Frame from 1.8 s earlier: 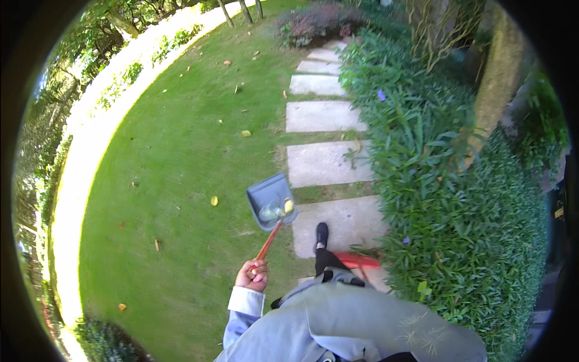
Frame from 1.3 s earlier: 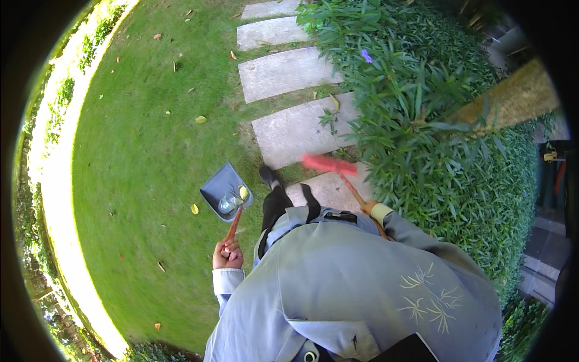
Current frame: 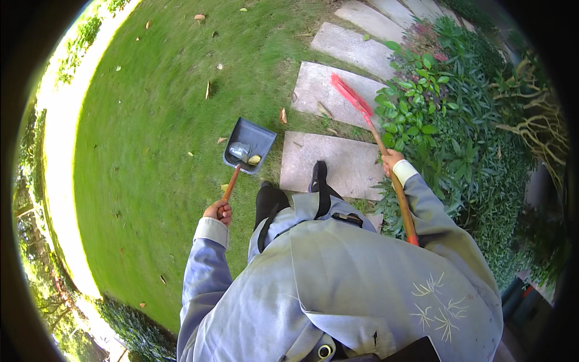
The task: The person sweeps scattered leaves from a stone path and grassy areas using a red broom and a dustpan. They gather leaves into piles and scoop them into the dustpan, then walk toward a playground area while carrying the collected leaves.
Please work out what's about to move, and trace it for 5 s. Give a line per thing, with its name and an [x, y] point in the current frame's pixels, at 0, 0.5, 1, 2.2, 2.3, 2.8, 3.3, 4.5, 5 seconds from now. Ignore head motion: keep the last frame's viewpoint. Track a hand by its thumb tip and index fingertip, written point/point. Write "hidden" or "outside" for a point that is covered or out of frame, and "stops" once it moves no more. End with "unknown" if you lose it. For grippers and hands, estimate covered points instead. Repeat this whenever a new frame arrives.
red broom with wooden handle: [373, 129] [291, 119] [213, 69] [317, 23] [336, 30] [354, 38] [376, 36] outside outside
gray dustpan with orange handle: [249, 148] [237, 121] [201, 107] [247, 19] [261, 6] outside outside outside outside
broad brown dry leaf: [283, 116] [283, 116] [230, 113] [246, 45] [260, 34] [339, 7] outside outside outside
narrow tan dry leaf: [324, 110] [259, 95] [206, 90] hidden hidden hidden hidden hidden hidden
left hand: [224, 200]/[224, 202] [225, 144]/[223, 146] [186, 155]/[184, 160] [212, 56]/[210, 61] [220, 38]/[222, 41] outside outside outside outside
right hand: [383, 157]/[382, 156] [311, 149]/[311, 146] [246, 85]/[250, 76] [317, 49]/[319, 47] [326, 55]/[330, 56] [341, 47]/[341, 51] [365, 40]/[364, 43] [418, 3]/[417, 4] [442, 1]/[442, 1]

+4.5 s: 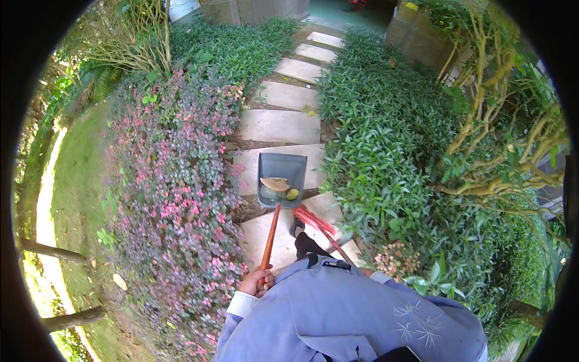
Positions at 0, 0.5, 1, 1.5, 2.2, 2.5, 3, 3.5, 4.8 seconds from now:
red broom with wooden handle: [330, 239] [323, 142] [314, 134] [305, 86] [316, 52] [326, 54] [325, 56] [323, 55] [322, 45]
gray dustpan with orange handle: [281, 182] [260, 103] [267, 65] [272, 48] [289, 37] [299, 42] [311, 50] [315, 56] [304, 50]
broad brown dry leaf: [275, 184] [256, 108] [265, 71] [270, 53] [285, 42] [297, 45] [311, 50] [317, 57] [297, 55]
left hand: [267, 271]/[270, 268] [253, 160]/[258, 161] [250, 87]/[251, 89] [257, 63]/[257, 65] [269, 43]/[267, 44] [280, 45]/[277, 44] [301, 53]/[299, 52] [311, 57]/[310, 57] [278, 52]/[276, 52]
right hand: [355, 270]/[356, 273] [340, 163]/[342, 166] [328, 155]/[328, 158] [314, 98]/[314, 99] [317, 60]/[317, 62] [323, 59]/[326, 61] [319, 58]/[322, 60] [318, 51]/[321, 56] [315, 50]/[314, 52]

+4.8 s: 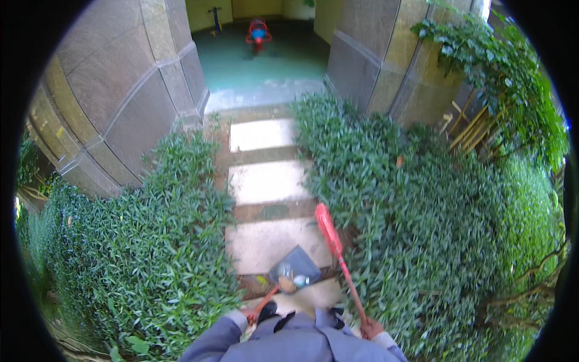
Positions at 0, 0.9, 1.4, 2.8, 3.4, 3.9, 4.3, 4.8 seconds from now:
red broom with wooden handle: [346, 271] [324, 291] [314, 298] [304, 302] [283, 304] [322, 306] [276, 314] [352, 295]
gray dustpan with orange handle: [294, 271] [247, 273] [244, 278] [244, 279] [233, 236] [241, 235] [246, 241] [260, 256]
small white and green plastic cup: [301, 281] [246, 281] [246, 288] [249, 286] [244, 235] [253, 237] [257, 242] [268, 261]
broad brown dry leaf: [287, 284] [236, 280] [235, 287] [238, 287] [235, 247] [241, 246] [247, 252] [255, 266]
left hand: [257, 314]/[254, 316] [227, 319]/[225, 317] [234, 305]/[232, 305] [216, 316]/[214, 315] [201, 295]/[204, 295] [204, 290]/[208, 289] [207, 289]/[211, 290] [220, 297]/[218, 296]
right hand: [362, 324]/[360, 325] [326, 333]/[333, 323] [313, 341]/[321, 329] [309, 353]/[318, 341] [302, 359]/[307, 347] [319, 351]/[325, 343] [290, 360]/[293, 352] [344, 355]/[354, 341]

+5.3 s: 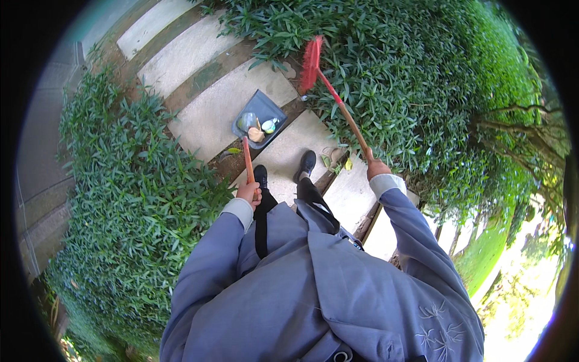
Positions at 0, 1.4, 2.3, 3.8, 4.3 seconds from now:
red broom with wooden handle: [341, 106] [336, 127] [335, 207] [399, 278] [435, 281]
gray dustpan with orange handle: [259, 120] [257, 126] [272, 135] [460, 270] [477, 272]
small white bottle cap: [304, 98] [277, 126] [275, 144] [436, 260] [458, 266]
small white and green plastic cup: [269, 126] [264, 133] [271, 147] [455, 274] [474, 275]
broad brown dry leaf: [256, 135] [260, 146] hidden hidden hidden
left hand: [259, 185]/[254, 183] [280, 180]/[273, 181] [223, 195]/[221, 192] [461, 256]/[459, 258] [480, 259]/[479, 261]
right hand: [372, 165]/[370, 148] [373, 186]/[371, 168] [345, 287]/[346, 278] [389, 286]/[386, 286] [429, 286]/[430, 286]

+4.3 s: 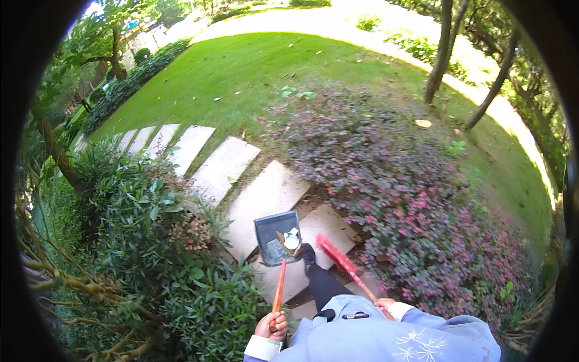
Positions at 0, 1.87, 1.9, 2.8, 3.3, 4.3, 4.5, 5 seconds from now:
red broom with wooden handle: [355, 276] [219, 66] [219, 67] [283, 44] [257, 51] [234, 52] [231, 48] [279, 39]
gray dustpan with orange handle: [279, 239] [201, 73] [202, 72] [244, 54] [249, 56] [223, 65] [224, 64] [250, 47]
small white bottle cap: [294, 232] [207, 70] [208, 70] [248, 55] [253, 56] hidden hidden hidden
small white and green plastic cup: [291, 242] [206, 72] [207, 72] [245, 56] [250, 57] [224, 66] [226, 64] [252, 48]
reddish brown dry leaf: hidden [293, 68] [293, 68] [293, 68] [251, 95] hidden hidden hidden
left hand: [276, 313]/[282, 314] [191, 81]/[194, 81] [191, 80]/[194, 80] [225, 61]/[223, 62] [238, 58]/[239, 60] [212, 71]/[209, 71] [211, 69]/[210, 70] [229, 54]/[228, 54]
right hand: [374, 304]/[375, 305] [227, 69]/[225, 70] [227, 69]/[225, 70] [280, 47]/[283, 49] [249, 49]/[254, 52] [240, 46]/[244, 51] [240, 38]/[242, 43] [264, 42]/[270, 45]

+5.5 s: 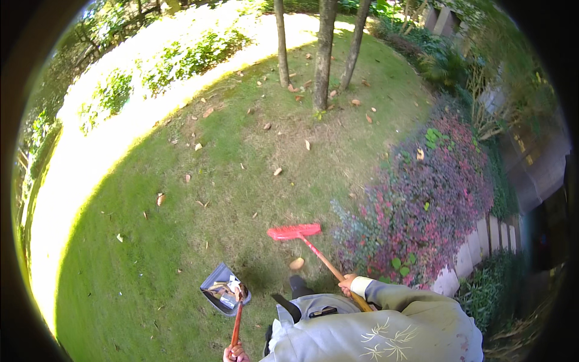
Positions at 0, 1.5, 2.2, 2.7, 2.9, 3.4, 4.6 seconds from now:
red broom with wooden handle: [319, 254] [184, 170] [318, 131] [322, 133] [344, 119] [385, 91] [374, 79]
gray dustpan with orange handle: [225, 291] [153, 204] [238, 119] [287, 126] [297, 117] [346, 87] [369, 78]
oval yellow-orange leaf: [297, 263] [189, 242] [238, 166] [276, 175] [279, 167] [329, 142] [352, 129]
small pinkish dry leaf: [278, 171] [278, 171] [278, 171] [277, 157] [276, 151] [325, 126] [346, 117]
left hand: [227, 345]/[238, 343] [156, 227]/[154, 230] [214, 144]/[210, 146] [269, 131]/[270, 132] [279, 122]/[278, 122] [324, 90]/[323, 90] [376, 85]/[375, 85]
right hand: [338, 285]/[341, 284] [213, 185]/[219, 182] [310, 159]/[317, 160] [338, 168]/[341, 166] [352, 146]/[357, 148] [390, 105]/[394, 108] [405, 86]/[401, 85]

